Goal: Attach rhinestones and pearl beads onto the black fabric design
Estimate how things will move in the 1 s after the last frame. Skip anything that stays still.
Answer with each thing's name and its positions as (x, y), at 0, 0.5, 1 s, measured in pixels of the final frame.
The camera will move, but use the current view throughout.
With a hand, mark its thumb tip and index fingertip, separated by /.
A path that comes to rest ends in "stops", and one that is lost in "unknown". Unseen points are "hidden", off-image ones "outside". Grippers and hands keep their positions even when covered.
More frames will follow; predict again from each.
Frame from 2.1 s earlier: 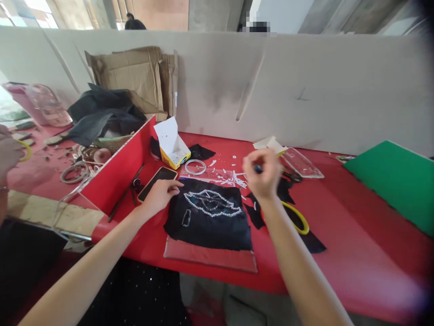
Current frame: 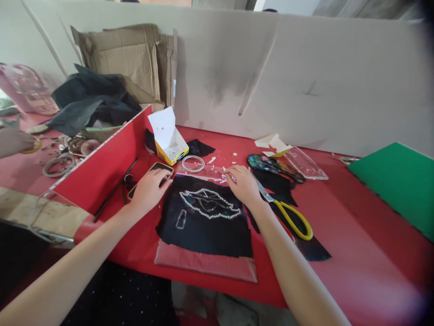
left hand: (171, 179)/(173, 177) (177, 161)/(172, 154) (172, 156)/(167, 155)

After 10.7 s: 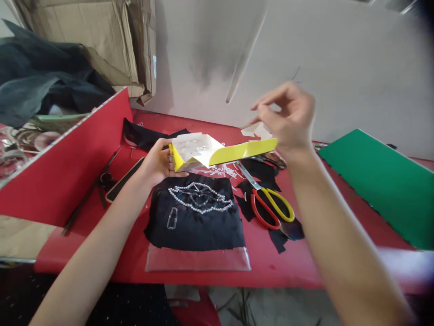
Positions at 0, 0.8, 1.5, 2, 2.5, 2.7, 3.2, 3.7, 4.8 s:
small clear rhinestone: hidden hidden (217, 168) (218, 170) (207, 178) (208, 177) (207, 176) (209, 175) hidden
right hand: (251, 115)/(253, 117) (204, 187)/(202, 189) (222, 170)/(223, 173) (221, 172)/(218, 173) (212, 181)/(208, 177) (211, 179)/(209, 178) (211, 177)/(207, 177) (213, 176)/(209, 177) (198, 188)/(195, 191)

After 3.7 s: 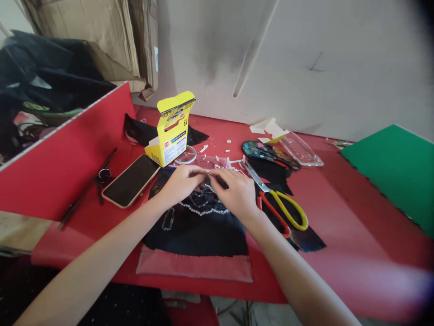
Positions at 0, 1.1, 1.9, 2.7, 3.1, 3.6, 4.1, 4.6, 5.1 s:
left hand: (206, 176)/(213, 178) (186, 198)/(199, 173) (184, 202)/(198, 176) stops
right hand: (212, 175)/(209, 176) (197, 187)/(194, 190) (197, 189)/(195, 192) (202, 190)/(194, 192) (203, 192)/(193, 194) (197, 189)/(194, 191) stops

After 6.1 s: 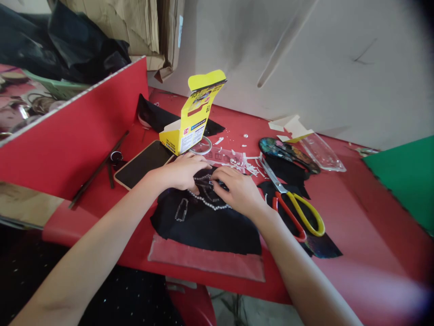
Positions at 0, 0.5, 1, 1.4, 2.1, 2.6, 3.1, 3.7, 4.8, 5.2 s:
small clear rhinestone: hidden hidden (219, 170) (218, 174) (221, 170) (221, 171) (218, 171) (212, 176) (208, 182) (210, 181)
left hand: (197, 193)/(212, 170) (197, 194)/(211, 170) (198, 193)/(212, 168) (203, 184)/(214, 165) (222, 172)/(223, 171) (222, 171)/(221, 175) (221, 172)/(218, 176) (201, 164)/(207, 160) (196, 187)/(208, 169) (196, 187)/(208, 169)
right hand: (214, 181)/(210, 182) (213, 182)/(211, 184) (223, 173)/(220, 174) (221, 177)/(218, 176) (224, 172)/(223, 167) (222, 174)/(222, 164) (221, 174)/(218, 165) (216, 178)/(218, 175) (213, 183)/(214, 186) (216, 183)/(212, 183)

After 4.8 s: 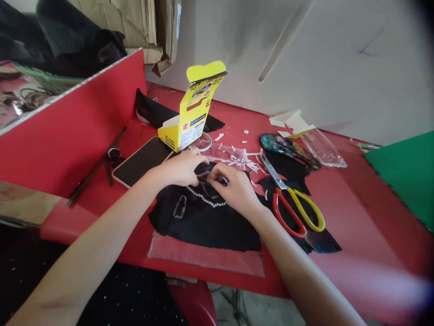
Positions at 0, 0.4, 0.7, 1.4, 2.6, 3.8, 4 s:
right hand: (213, 179)/(213, 182) (216, 179)/(212, 180) (213, 178)/(212, 176) (210, 179)/(209, 178) (217, 171)/(214, 172) (213, 181)/(208, 183) (213, 181)/(208, 184)

